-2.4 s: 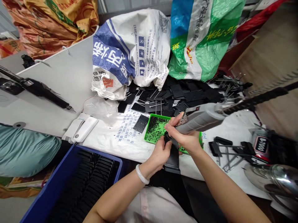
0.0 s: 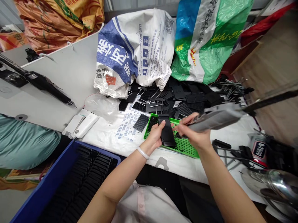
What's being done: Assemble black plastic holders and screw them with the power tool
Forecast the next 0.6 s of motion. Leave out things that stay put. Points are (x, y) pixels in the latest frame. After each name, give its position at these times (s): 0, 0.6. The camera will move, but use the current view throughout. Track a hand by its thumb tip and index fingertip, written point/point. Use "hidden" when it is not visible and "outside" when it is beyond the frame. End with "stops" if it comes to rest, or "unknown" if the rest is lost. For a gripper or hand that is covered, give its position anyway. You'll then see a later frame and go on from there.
left hand: (166, 120)/(170, 123) (157, 118)/(171, 122)

